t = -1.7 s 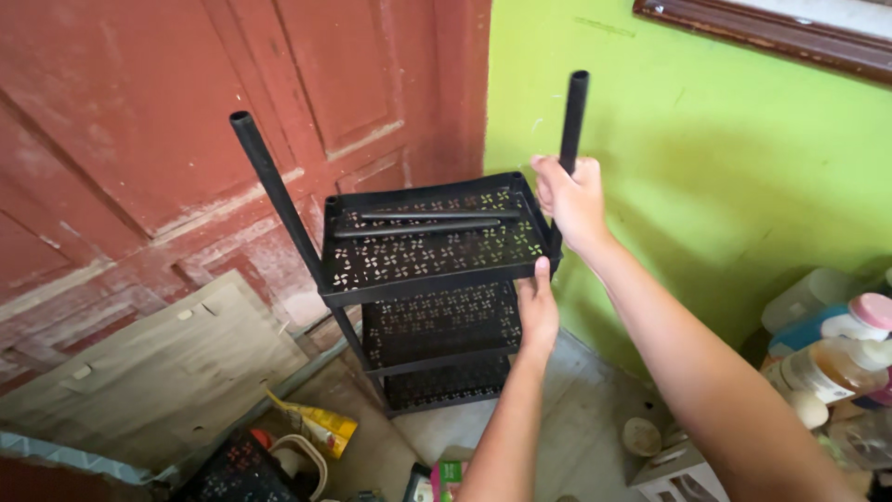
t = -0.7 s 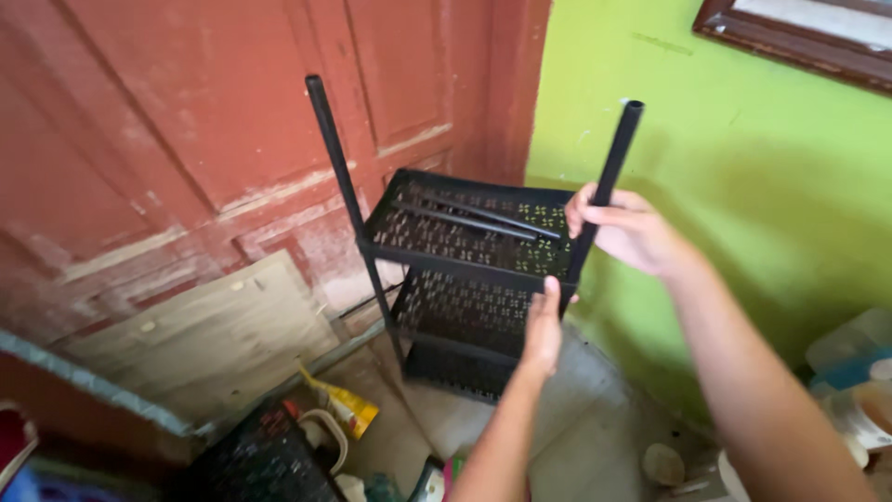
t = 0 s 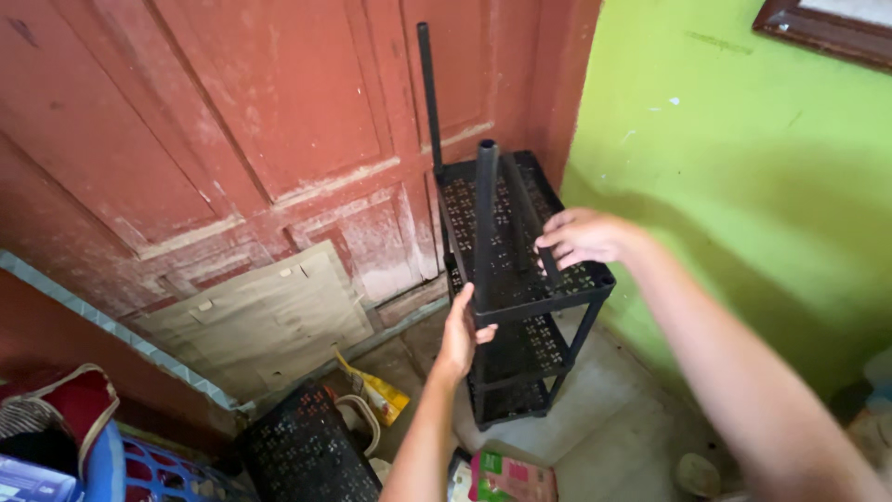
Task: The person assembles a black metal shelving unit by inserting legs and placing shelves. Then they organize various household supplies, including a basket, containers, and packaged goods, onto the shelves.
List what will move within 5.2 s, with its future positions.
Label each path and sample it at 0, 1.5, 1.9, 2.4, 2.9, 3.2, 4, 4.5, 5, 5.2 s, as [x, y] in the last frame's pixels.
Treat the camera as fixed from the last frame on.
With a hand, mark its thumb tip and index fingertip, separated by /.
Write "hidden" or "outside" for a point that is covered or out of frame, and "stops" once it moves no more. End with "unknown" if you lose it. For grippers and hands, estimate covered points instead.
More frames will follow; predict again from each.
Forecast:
black shelf leg: [527, 223] [522, 163] [470, 162] [477, 161] [346, 180] stops
black shelf leg: [517, 230] [517, 230] [517, 230] [517, 230] [517, 230] [461, 218] [608, 166] [622, 180] [630, 172] [618, 202]
left hand: [468, 289]/[493, 301] [509, 277]/[507, 270] [493, 267]/[496, 265] [496, 267]/[496, 264] [445, 287]/[445, 280] [387, 303]/[353, 288] [577, 290]/[590, 303] [572, 287]/[579, 293] [558, 309]/[548, 316] [456, 300]/[453, 303]
right hand: [537, 241]/[540, 237] [482, 198]/[496, 223] [456, 214]/[487, 221] [456, 200]/[462, 217] [475, 218]/[464, 203] [488, 231]/[495, 221] [573, 207]/[607, 223] [580, 209]/[584, 235] [585, 205]/[607, 225] [600, 197]/[615, 199]

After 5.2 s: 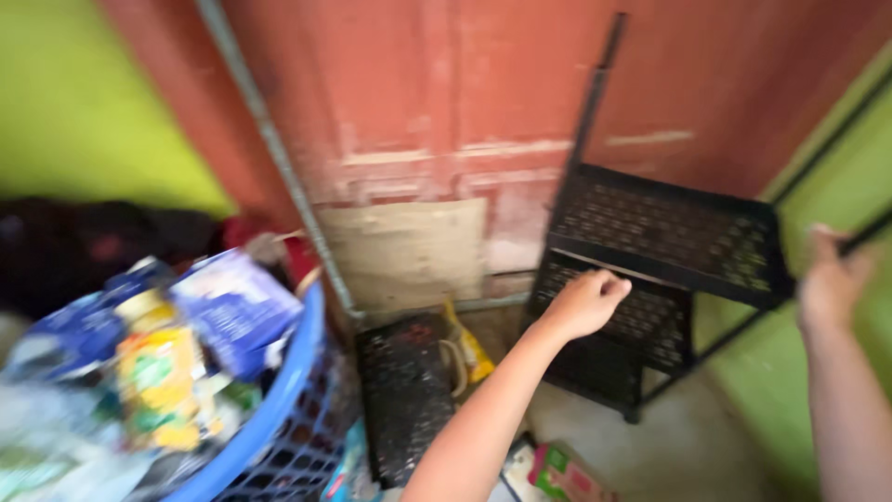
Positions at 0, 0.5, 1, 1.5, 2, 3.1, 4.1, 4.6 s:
black shelf leg: [857, 240] [888, 240] outside outside stops
black perforated shelf tray: [407, 390] [407, 390] [424, 405] [600, 288] [820, 77] [834, 83] [857, 84] outside
left hand: [626, 284]/[616, 289] [394, 320]/[398, 316] [400, 388]/[386, 380] [429, 262]/[430, 275] [620, 68]/[620, 70] [609, 97]/[626, 92] [654, 130]/[640, 93] [842, 134]/[868, 92]
right hand: [825, 233]/[842, 241] [464, 340]/[463, 334] [463, 402]/[466, 394] [657, 191]/[650, 183] outside [851, 117]/outside [689, 113]/[675, 78] outside

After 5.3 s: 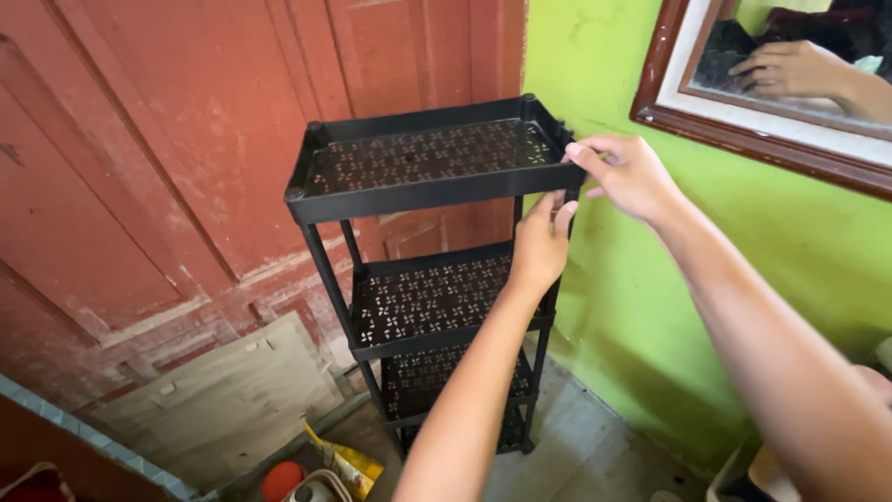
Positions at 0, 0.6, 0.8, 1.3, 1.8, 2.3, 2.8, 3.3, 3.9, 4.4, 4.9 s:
black perforated shelf tray: [432, 160] [439, 155] [438, 154] [475, 162] [488, 159] [494, 164] [493, 135] [482, 133] [487, 129] [478, 118] [488, 125]
left hand: [577, 197]/[570, 185] [316, 114]/[295, 125] [314, 143]/[299, 133] [407, 197]/[377, 197] [435, 227]/[436, 211] [438, 263]/[459, 279] [393, 263]/[386, 254] [433, 221]/[426, 221] [439, 222]/[429, 224] [412, 227]/[353, 198] [433, 231]/[440, 234]
right hand: [573, 149]/[569, 161] [575, 149]/[566, 162] [582, 145]/[571, 153] [369, 193]/[392, 199] [441, 207]/[440, 200] [388, 210]/[419, 183] [596, 192]/[570, 158] [389, 124]/[398, 122] [355, 177]/[378, 121] [458, 210]/[433, 175] unknown

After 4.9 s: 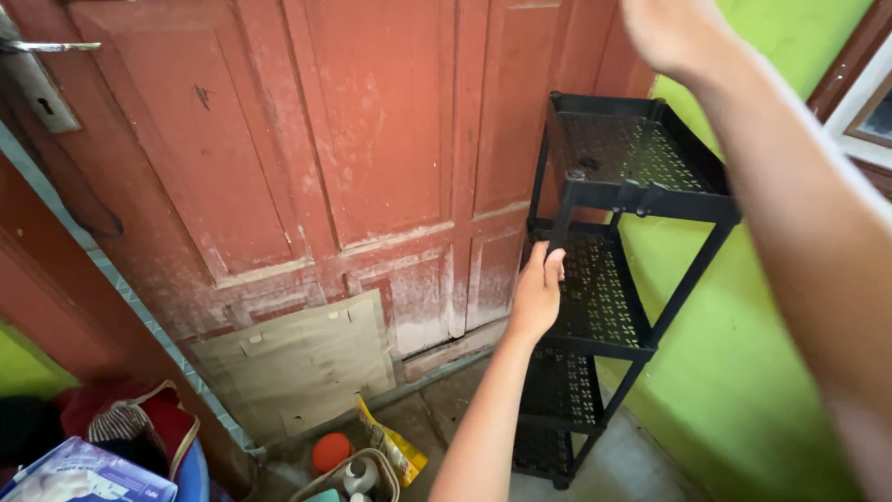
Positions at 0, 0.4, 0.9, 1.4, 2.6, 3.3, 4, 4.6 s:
black perforated shelf tray: [634, 153] [643, 149] [647, 156] [620, 165] [620, 165] [669, 128] [663, 151] [663, 151]
left hand: [557, 250]/[560, 254] [559, 248]/[559, 248] [533, 249]/[479, 229] [548, 259]/[543, 267] [578, 274]/[570, 259] [611, 283]/[597, 274] [530, 245]/[528, 255] [528, 248]/[519, 249]

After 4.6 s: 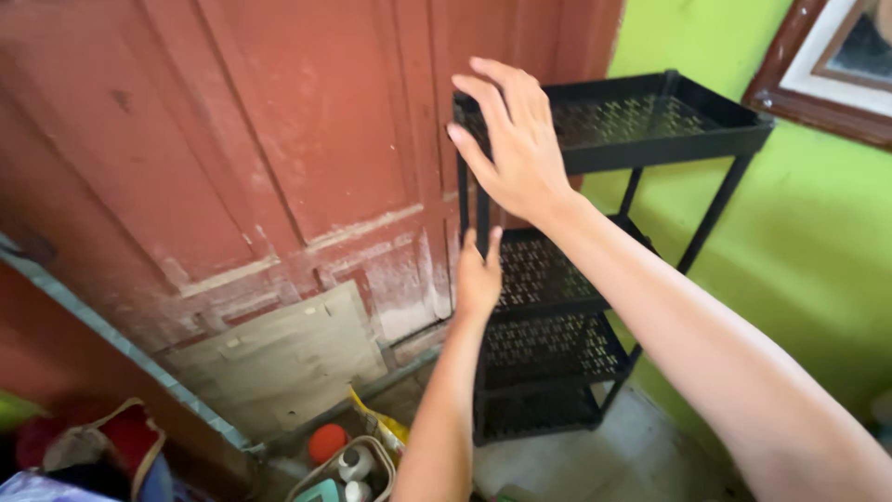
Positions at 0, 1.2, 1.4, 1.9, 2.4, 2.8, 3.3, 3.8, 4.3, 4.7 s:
beige plastic basket: [344, 475] [344, 475] [344, 475] [344, 475] [344, 475] [344, 475] outside [420, 453] [503, 454] [505, 441]
clear pump bottle: hidden outside outside outside outside outside outside [412, 500] [489, 472] [497, 423]
left hand: [496, 230]/[488, 231] [497, 217]/[488, 215] [486, 250]/[457, 237] [429, 406]/[417, 398] outside outside outside outside/[406, 479] [472, 486]/[480, 460] [502, 446]/[513, 421]
right hand: [456, 137]/[466, 82] [583, 302]/[585, 284] [580, 303]/[586, 283] [569, 287]/[576, 251] outside [444, 500]/[451, 484] outside [500, 476]/[495, 467] [563, 481]/[558, 468] [511, 453]/[502, 410]

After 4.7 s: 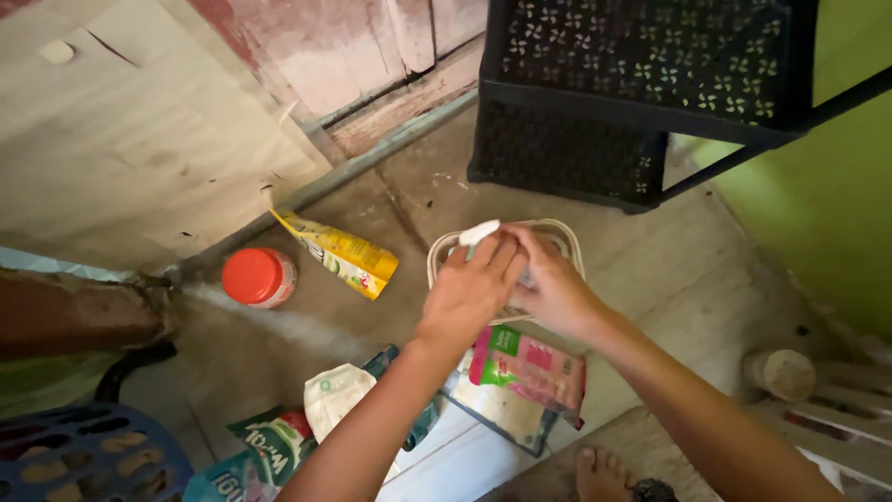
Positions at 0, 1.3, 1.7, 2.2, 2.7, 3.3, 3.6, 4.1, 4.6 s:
clear pump bottle: [495, 248] [577, 212] [569, 224] [584, 244] [622, 246] [571, 257] [524, 260] [478, 248] [479, 248]
mint green soap box: hidden [495, 284] [470, 280] [470, 280] [470, 280] [481, 280] [473, 269] [468, 295] [481, 286]
white bottle with grey cap: [273, 324] [273, 324] [543, 270] [532, 250] stops
left hand: [499, 283]/[521, 247] [495, 258]/[487, 239] [529, 296]/[545, 251] [536, 263]/[522, 233] [567, 280]/[561, 259] [467, 312]/[473, 270] [462, 298]/[467, 247] [469, 302]/[452, 271] [462, 275]/[471, 247]
right hand: [512, 288]/[504, 227] [586, 213]/[592, 199] [579, 226]/[587, 213] [593, 250]/[599, 226] [605, 251]/[615, 239] [613, 260]/[626, 237] [546, 270]/[547, 250] [516, 246]/[505, 239] [504, 256]/[512, 251]

